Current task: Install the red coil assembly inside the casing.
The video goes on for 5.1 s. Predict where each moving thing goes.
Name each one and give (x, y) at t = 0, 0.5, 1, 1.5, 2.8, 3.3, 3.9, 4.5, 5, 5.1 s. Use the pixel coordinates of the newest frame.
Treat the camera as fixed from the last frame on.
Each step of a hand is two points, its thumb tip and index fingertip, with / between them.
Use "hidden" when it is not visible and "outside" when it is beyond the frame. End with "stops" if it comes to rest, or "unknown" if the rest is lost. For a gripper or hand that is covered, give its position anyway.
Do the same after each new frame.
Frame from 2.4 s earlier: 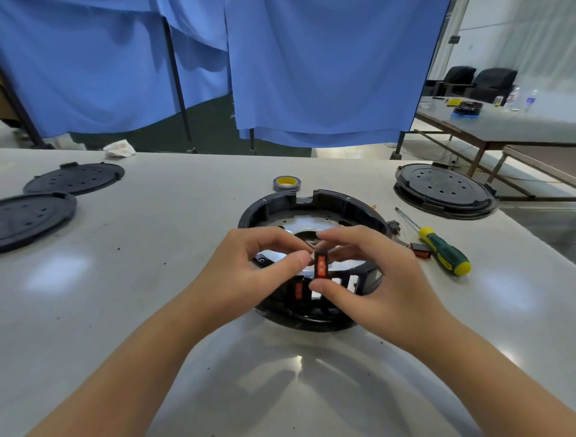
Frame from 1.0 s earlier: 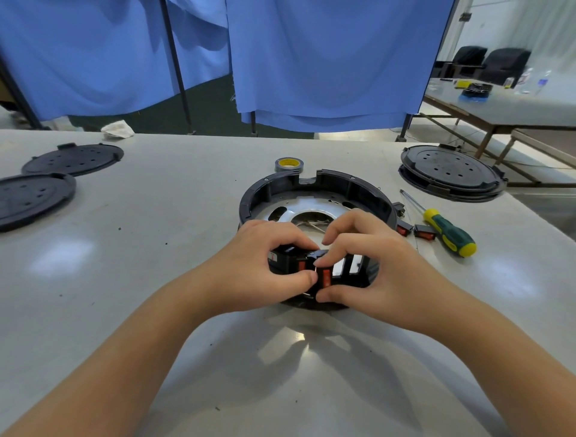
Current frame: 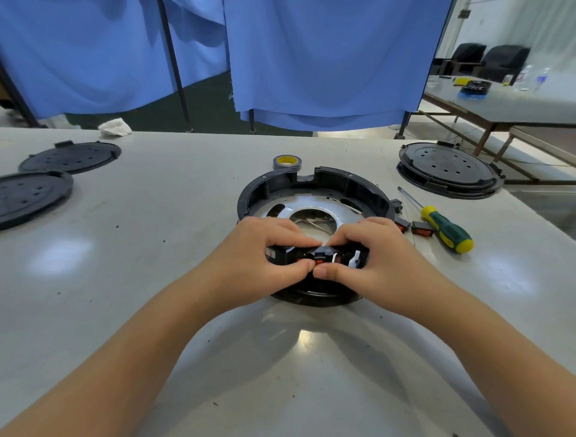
red and black switch: (401, 225) (401, 225) (405, 223) (414, 217) (330, 269) (330, 277) (331, 275) (332, 276) (331, 275) (330, 268)
left hand: (311, 262)/(326, 247) (312, 254)/(327, 243) (340, 261)/(331, 247) (326, 261)/(323, 253) (322, 272)/(333, 252) (327, 277)/(333, 252) (325, 276)/(331, 247) (328, 284)/(328, 249) (326, 274)/(329, 249) (327, 273)/(330, 249)
right hand: (310, 272)/(322, 255) (319, 254)/(317, 255) (403, 219)/(399, 211) (401, 211)/(400, 201) (327, 282)/(319, 257) (326, 282)/(319, 262) (330, 277)/(328, 268) (330, 272)/(332, 271) (329, 272)/(329, 269) (328, 274)/(326, 262)

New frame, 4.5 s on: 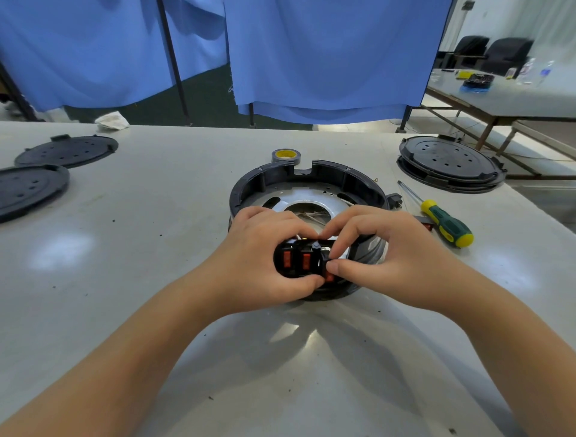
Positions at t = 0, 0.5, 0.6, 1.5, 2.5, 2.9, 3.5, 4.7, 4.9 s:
red and black switch: (329, 269) (328, 269) (328, 262) (323, 253) hidden hidden (319, 259) stops
red and black switch: (425, 223) (425, 223) (425, 223) (425, 223) (413, 228) (411, 222) (345, 253) (347, 268) (343, 269)
left hand: (325, 278)/(325, 243) (323, 268)/(327, 243) (324, 267)/(327, 243) (322, 256)/(319, 246) (336, 255)/(338, 240) (330, 254)/(338, 242) (351, 264)/(338, 245) (343, 275)/(332, 244) (333, 274)/(332, 243)
right hand: (328, 266)/(329, 265) (326, 266)/(326, 263) (325, 268)/(323, 256) (322, 256)/(332, 248) (421, 236)/(414, 225) (400, 220)/(392, 211) (345, 256)/(334, 242) (341, 269)/(350, 269) (337, 268)/(344, 267)

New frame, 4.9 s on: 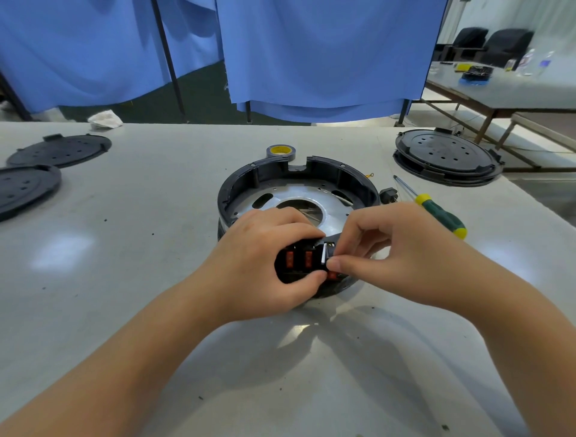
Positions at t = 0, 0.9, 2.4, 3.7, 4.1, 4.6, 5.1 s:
round black casing with metal plate: (298, 223) (297, 223) (297, 224) (297, 224) (300, 224) (297, 217) (311, 226)
red and black switch: (332, 266) (327, 263) (325, 255) stops
left hand: (324, 271)/(324, 240) (321, 261)/(324, 240) (320, 251)/(322, 240) (320, 245)/(322, 243) (281, 199)/(274, 176) (237, 213)/(244, 182) (234, 200)/(270, 166)
right hand: (328, 264)/(335, 263) (328, 260)/(322, 256) (325, 242)/(324, 241) (329, 242)/(325, 240) (364, 185)/(363, 172) (374, 193)/(362, 196) (397, 218)/(389, 166)

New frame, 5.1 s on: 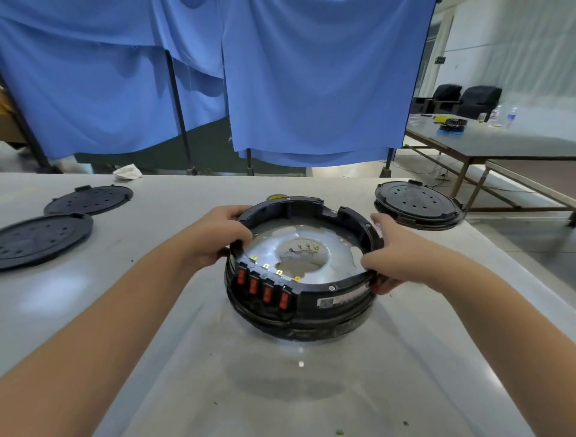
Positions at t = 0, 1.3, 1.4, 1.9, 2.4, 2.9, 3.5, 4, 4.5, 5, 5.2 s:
round black casing with metal plate: (301, 266) (312, 284) (309, 285) (300, 286) stops
black power socket: (367, 238) (367, 238) (367, 238) (367, 238) (367, 238) (372, 240) (336, 237) (344, 246) (360, 250) (362, 254) (365, 254)
left hand: (243, 246)/(270, 219) (264, 241)/(258, 247) (258, 241)/(259, 252) (261, 234)/(264, 236) (336, 283)/(335, 256) (335, 285)/(334, 263) (339, 248)/(339, 229) (338, 254)/(344, 233) (362, 244)/(360, 253) (364, 249)/(364, 259) (366, 249)/(367, 255)
right hand: (366, 259)/(361, 219) (376, 257)/(383, 247) (372, 259)/(379, 240) (348, 262)/(361, 229) (379, 240)/(363, 224) (371, 243)/(364, 230) (333, 238)/(333, 223) (338, 267)/(336, 230) (356, 264)/(355, 236) (377, 253)/(365, 241) (376, 255)/(363, 239)

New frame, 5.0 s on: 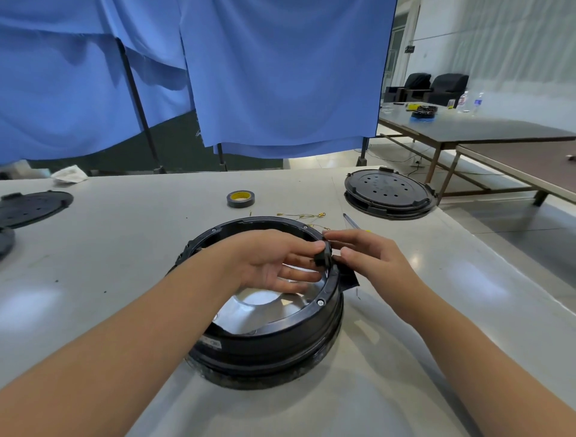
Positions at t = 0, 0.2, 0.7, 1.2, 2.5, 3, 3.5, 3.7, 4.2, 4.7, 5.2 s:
black power socket: (323, 255) (325, 255) (327, 253) (327, 253) (327, 259) (324, 262) (325, 267) (324, 267) (321, 262) (318, 259) (318, 259)
left hand: (326, 249)/(326, 260) (328, 248)/(330, 255) (330, 250)/(329, 249) (329, 253)/(326, 251) (329, 252)/(327, 261) (327, 256)/(317, 251) (325, 261)/(327, 264) (326, 263)/(327, 264) (278, 245)/(283, 245) (204, 240)/(208, 247) (204, 249)/(209, 234)
right hand: (341, 252)/(326, 239) (340, 254)/(324, 237) (340, 248)/(323, 237) (332, 248)/(324, 241) (331, 248)/(321, 238) (330, 253)/(326, 232) (329, 259)/(324, 233) (331, 260)/(324, 234) (322, 252)/(322, 240) (340, 238)/(336, 238) (316, 227)/(307, 236)

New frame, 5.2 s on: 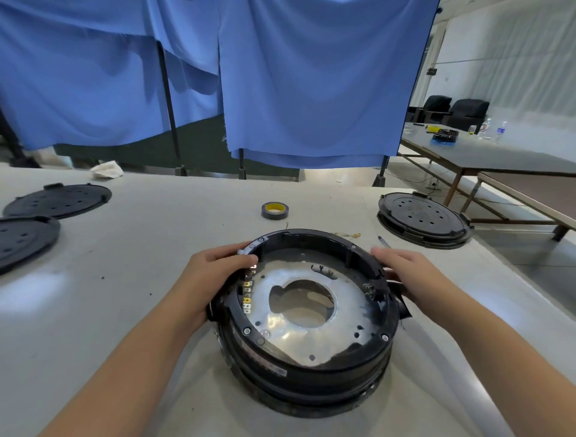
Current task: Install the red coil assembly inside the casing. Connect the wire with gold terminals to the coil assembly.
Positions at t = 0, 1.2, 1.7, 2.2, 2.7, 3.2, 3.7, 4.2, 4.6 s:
round black casing with metal plate: (304, 318) (276, 281) (279, 292) (281, 293) (297, 320) (305, 331) (305, 331) (311, 331) (311, 331)
wire with gold terminals: hidden (282, 270) (282, 270) (282, 270) (387, 263) (388, 252) (392, 240) (393, 236) (346, 253)
left hand: (255, 263)/(260, 249) (218, 250)/(225, 261) (222, 253)/(233, 262) (223, 256)/(234, 265) (252, 270)/(251, 279) (258, 273)/(262, 273) (259, 256)/(256, 239) (314, 205)/(318, 244) (298, 232)/(307, 224)

